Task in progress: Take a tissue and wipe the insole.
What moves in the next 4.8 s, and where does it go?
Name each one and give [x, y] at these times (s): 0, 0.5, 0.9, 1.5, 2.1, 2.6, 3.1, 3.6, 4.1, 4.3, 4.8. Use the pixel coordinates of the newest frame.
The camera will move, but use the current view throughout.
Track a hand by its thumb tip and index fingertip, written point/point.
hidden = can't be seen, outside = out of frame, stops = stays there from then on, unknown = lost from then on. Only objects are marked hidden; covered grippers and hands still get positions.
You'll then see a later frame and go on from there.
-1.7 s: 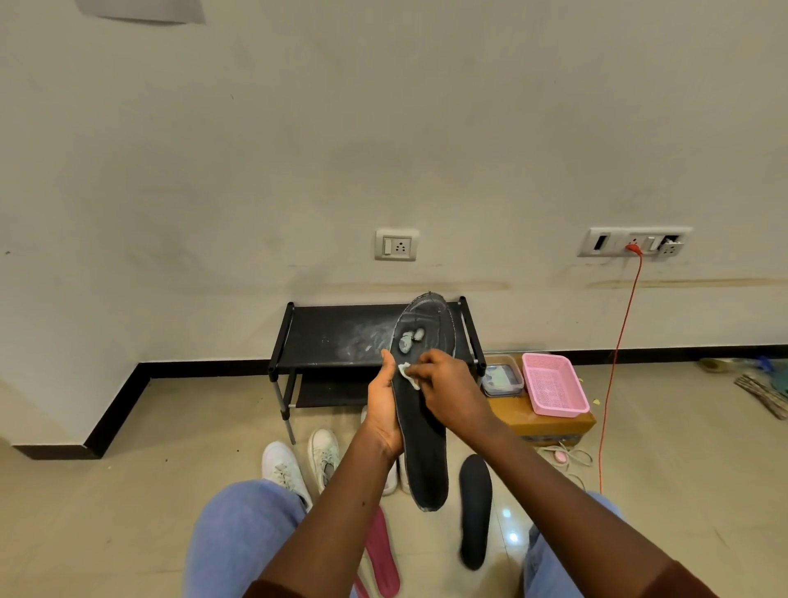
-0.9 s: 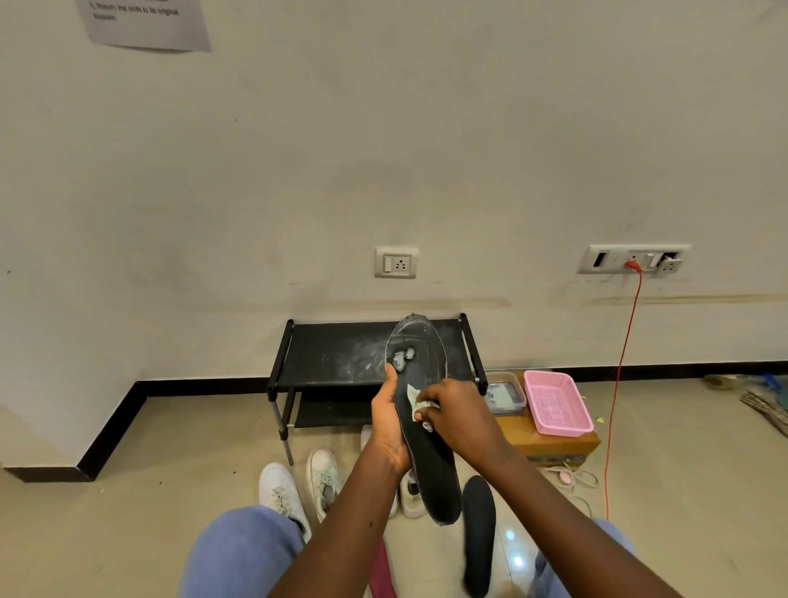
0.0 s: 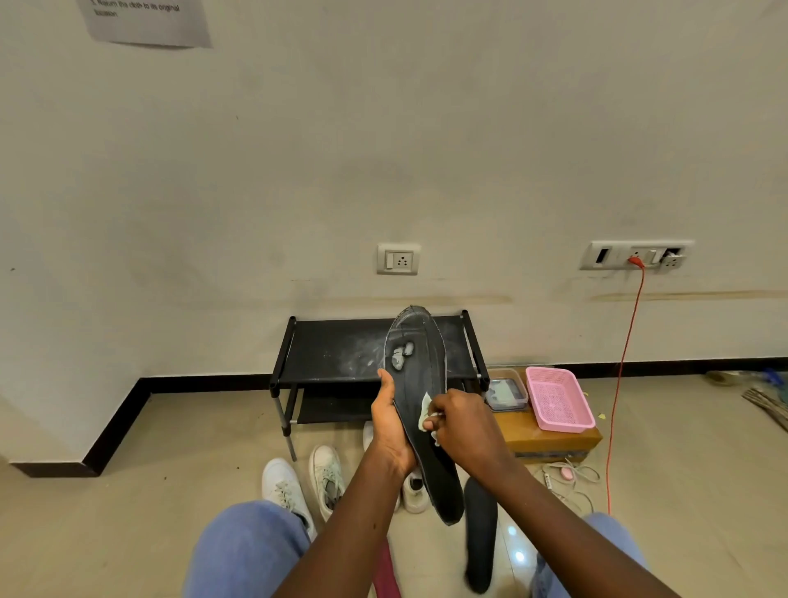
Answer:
black insole with worn patches: [422, 414] [427, 416] [420, 400] [416, 407] [426, 417] [430, 420] [435, 420] [423, 403] [434, 412] [430, 409] [423, 398]
pale green tissue: [427, 414] [439, 372] [431, 417] [441, 373] [446, 382] [444, 383] [452, 383] [452, 369] [412, 368] [409, 384] [411, 403]
left hand: [385, 365]/[440, 377] [388, 369]/[435, 372] [378, 362]/[428, 362] [381, 362]/[426, 366] [432, 379]/[430, 367] [447, 389]/[447, 392] [450, 389]/[448, 394] [413, 373]/[437, 372] [399, 366]/[446, 369] [389, 362]/[440, 375] [378, 356]/[434, 366]
right hand: [433, 412]/[427, 401] [444, 375]/[442, 369] [434, 409]/[435, 405] [447, 368]/[445, 372] [448, 378]/[446, 369] [454, 372]/[447, 369] [453, 366]/[454, 366] [454, 368]/[455, 359] [421, 369]/[410, 358] [416, 397]/[393, 377] [423, 415]/[394, 389]

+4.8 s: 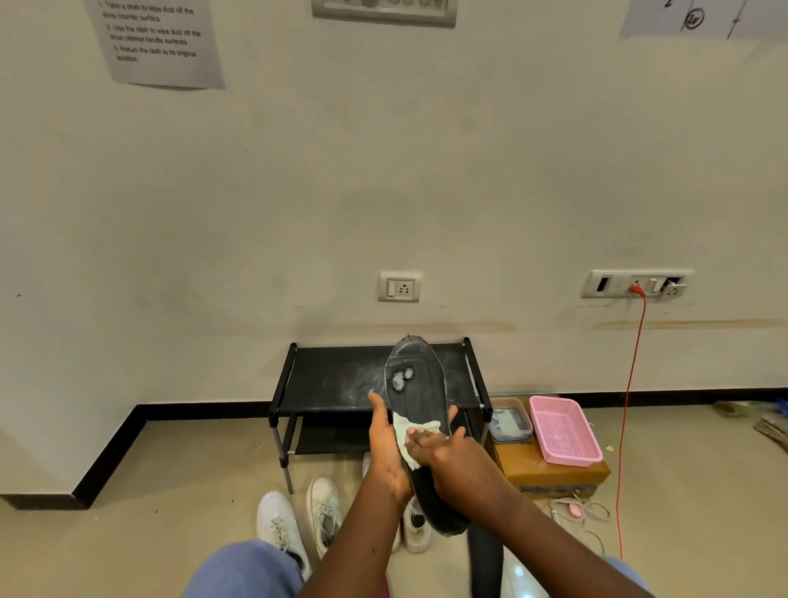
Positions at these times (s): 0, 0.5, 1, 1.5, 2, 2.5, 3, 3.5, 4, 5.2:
black insole with worn patches: [425, 433] [418, 415] [400, 398] [405, 393] [393, 393] [403, 398] [395, 402] [410, 416] [395, 419] [406, 467]
pale green tissue: [412, 438] [402, 407] [404, 444] [406, 390] [397, 453] [399, 402] [400, 446] [414, 380] [401, 472] [397, 439]
left hand: [379, 388]/[436, 398] [378, 388]/[428, 397] [364, 377]/[417, 367] [387, 373]/[424, 367] [383, 372]/[412, 365] [379, 376]/[416, 380] [367, 392]/[408, 394] [383, 404]/[425, 400] [361, 408]/[407, 407] [356, 389]/[413, 377]
right hand: [425, 451]/[395, 423] [412, 423]/[384, 395] [421, 495]/[389, 460] [414, 406]/[385, 379] [415, 490]/[384, 476] [411, 423]/[384, 400] [409, 472]/[387, 436] [423, 395]/[406, 368] [420, 478]/[390, 465] [421, 452]/[392, 444]

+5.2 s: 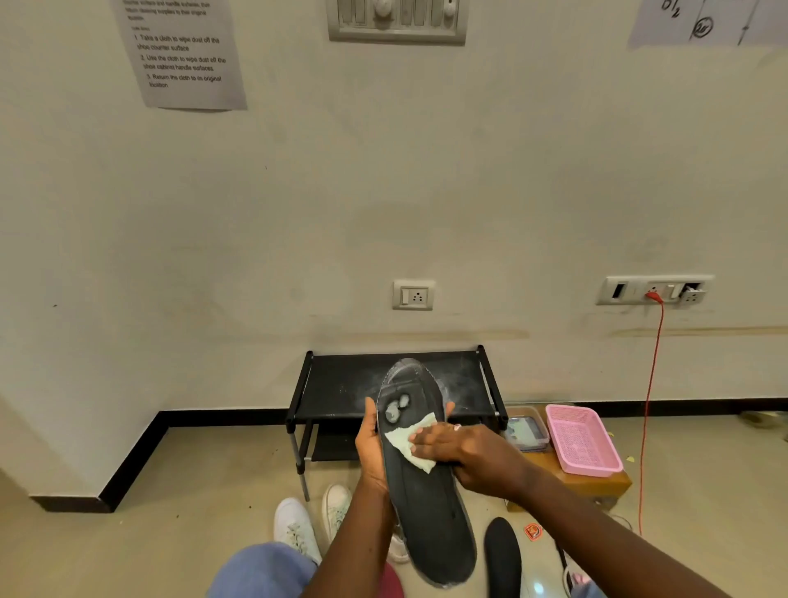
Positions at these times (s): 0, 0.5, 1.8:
black insole with worn patches: [422, 470] [435, 487] [436, 481]
pale green tissue: [414, 443] [426, 424] [417, 403]
left hand: [373, 393]/[428, 382] [403, 409]/[431, 407] [387, 402]/[436, 405]
right hand: [437, 456]/[409, 447] [432, 445]/[412, 407] [420, 423]/[403, 393]

